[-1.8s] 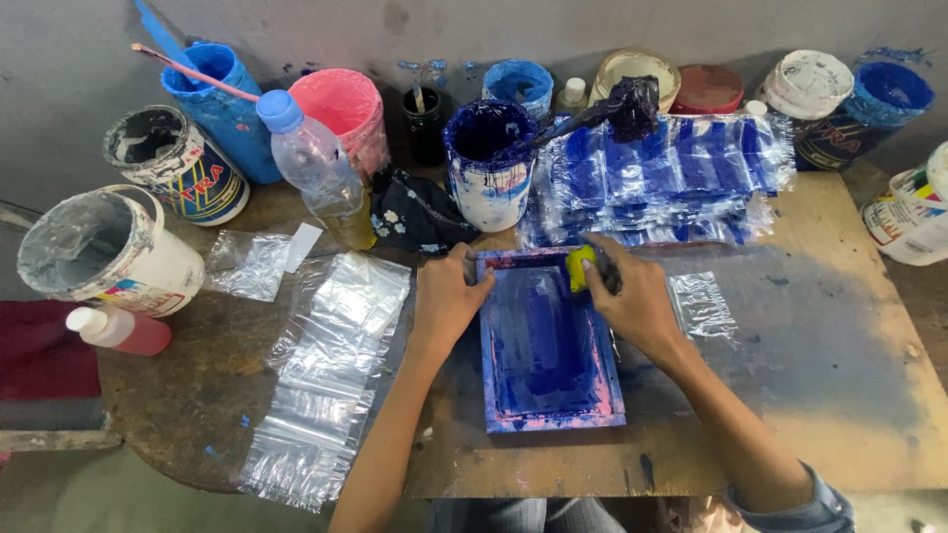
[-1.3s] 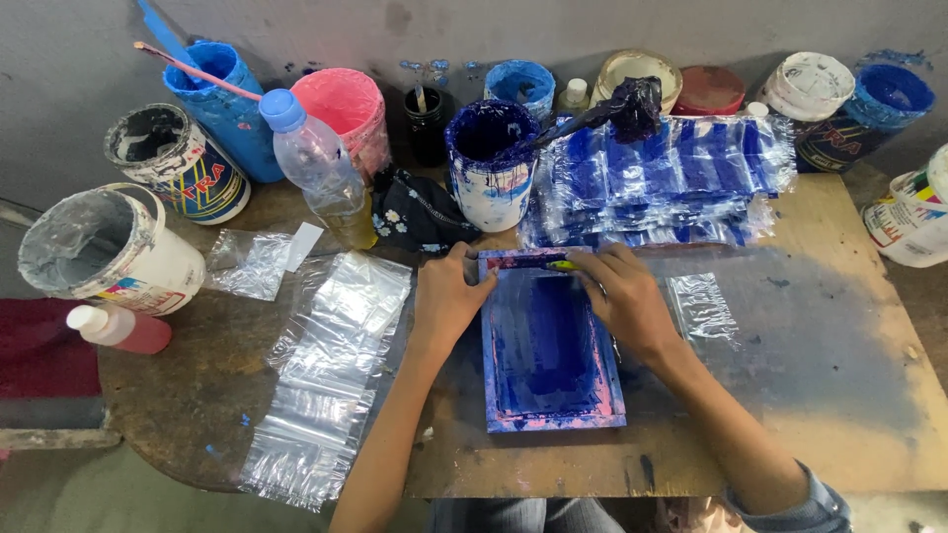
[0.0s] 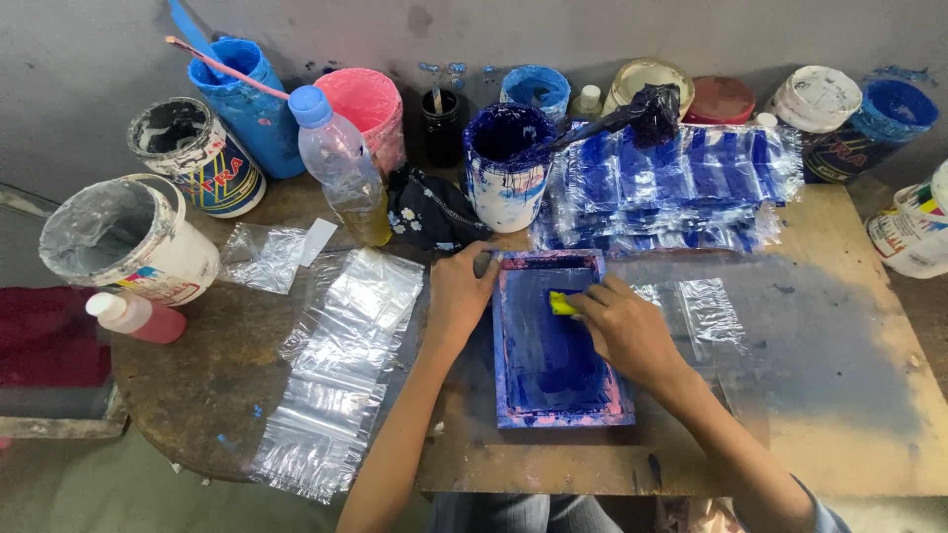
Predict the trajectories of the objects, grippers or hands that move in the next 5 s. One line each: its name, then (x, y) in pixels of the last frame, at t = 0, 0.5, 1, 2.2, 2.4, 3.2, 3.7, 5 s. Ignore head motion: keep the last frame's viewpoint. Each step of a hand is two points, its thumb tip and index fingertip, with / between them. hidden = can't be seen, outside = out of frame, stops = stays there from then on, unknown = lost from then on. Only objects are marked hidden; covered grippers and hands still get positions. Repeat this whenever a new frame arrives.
yellow squeegee: (563, 303) (561, 339) (560, 375) (545, 303) (547, 329) (574, 370) (544, 296) (569, 348)
right hand: (582, 313)/(573, 308) (582, 349)/(573, 343) (591, 397)/(569, 367) (567, 309)/(552, 303) (574, 337)/(555, 330) (614, 375)/(580, 357) (570, 299)/(556, 296) (580, 345)/(568, 333)

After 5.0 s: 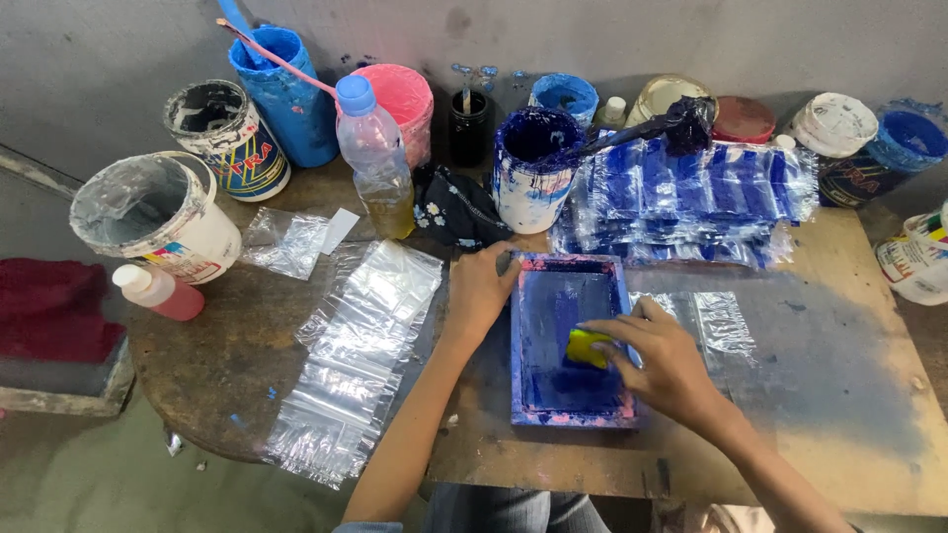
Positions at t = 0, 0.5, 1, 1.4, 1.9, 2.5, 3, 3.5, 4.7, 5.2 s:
yellow squeegee: (587, 348) (582, 352) (581, 345) (577, 312) (574, 286) (584, 283) (605, 276) (616, 274) stops
right hand: (598, 345)/(586, 333) (583, 359)/(582, 334) (585, 350)/(581, 328) (579, 317)/(578, 296) (578, 291)/(580, 271) (584, 286)/(597, 269) (599, 282)/(621, 272) (608, 278)/(629, 271) (659, 258)/(653, 239) (638, 281)/(643, 254)

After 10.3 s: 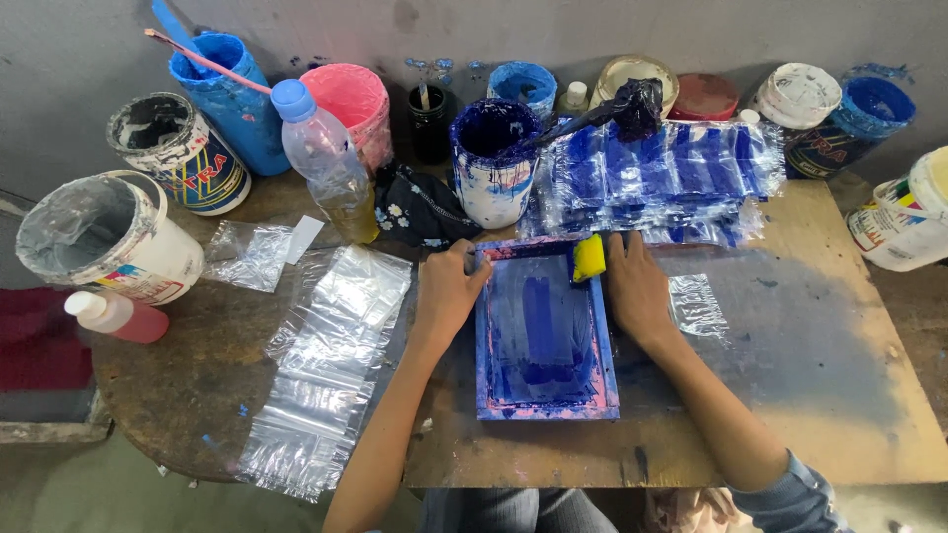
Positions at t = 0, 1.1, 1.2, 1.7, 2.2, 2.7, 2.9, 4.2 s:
yellow squeegee: (588, 259) (588, 259) (588, 259) (588, 259) (588, 259) (588, 259) (588, 259) (510, 227)
blue ink-stained screen printing frame: (545, 327) (544, 329) (544, 329) (545, 328) (544, 327) (543, 326) (542, 324) (462, 313)
clear plastic bag strip: (681, 305) (681, 305) (681, 305) (681, 305) (681, 305) (681, 305) (681, 305) (592, 318)
left hand: (483, 258)/(473, 250) (486, 259)/(476, 250) (485, 259)/(475, 251) (481, 257)/(473, 249) (480, 256)/(472, 249) (482, 256)/(473, 248) (481, 255)/(473, 249) (401, 242)/(395, 239)

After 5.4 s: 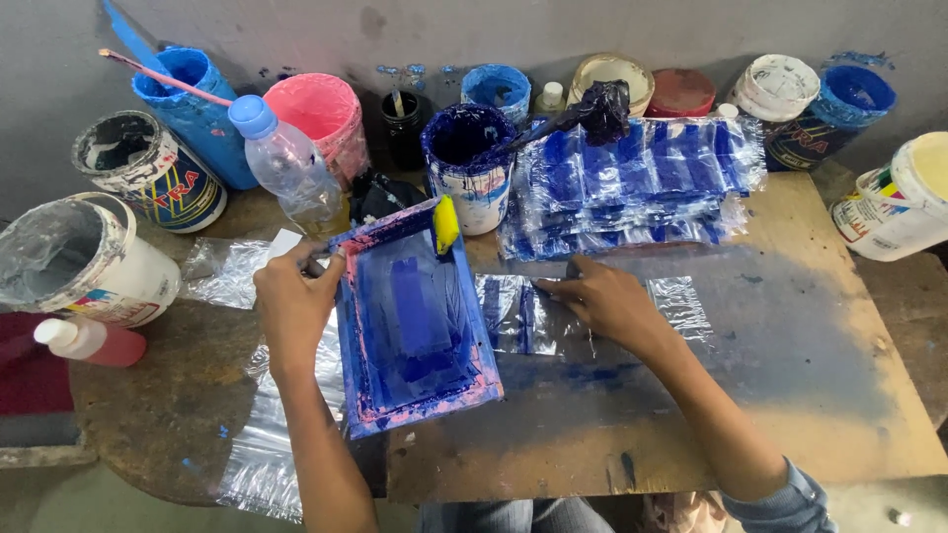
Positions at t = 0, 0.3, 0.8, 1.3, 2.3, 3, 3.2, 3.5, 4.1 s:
yellow squeegee: (446, 225) (448, 225) (464, 232) (556, 248) (578, 270) stops
blue ink-stained screen printing frame: (413, 315) (418, 318) (428, 321) (519, 328) (545, 339) stops
clear plastic bag strip: (573, 324) (569, 330) (562, 338) (616, 348) stops
left hand: (336, 254)/(330, 251) (338, 253)/(331, 251) (353, 251)/(348, 248) (447, 259)/(440, 254) (485, 269)/(467, 259) (479, 271)/(466, 260) stops
right hand: (564, 300)/(547, 292) (550, 308)/(535, 298) (545, 307)/(527, 293) (562, 290)/(567, 240) (568, 304)/(590, 276) (569, 305)/(588, 274) (568, 305)/(587, 276) (568, 305)/(585, 277) (561, 292)/(585, 265)

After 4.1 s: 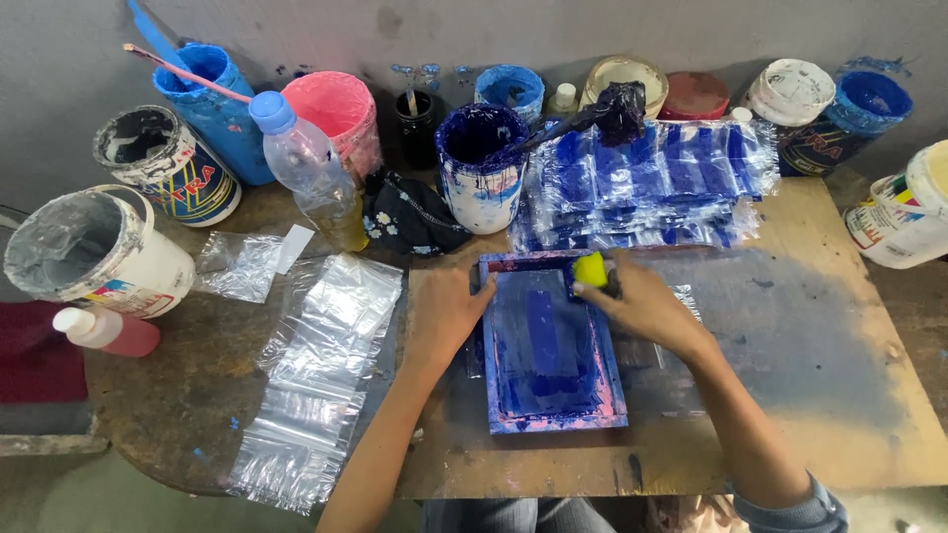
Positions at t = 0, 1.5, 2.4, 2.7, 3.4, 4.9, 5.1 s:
yellow squeegee: (590, 271) (554, 269) (558, 281) (562, 294) (565, 301) (539, 305) (542, 313)
left hand: (488, 270)/(473, 261) (498, 277)/(505, 256) stops
right hand: (571, 291)/(596, 265) (578, 273)/(565, 269) (585, 289)/(573, 282) (588, 305)/(574, 297) (576, 315)/(580, 303) (559, 312)/(546, 304) (565, 324)/(548, 314)

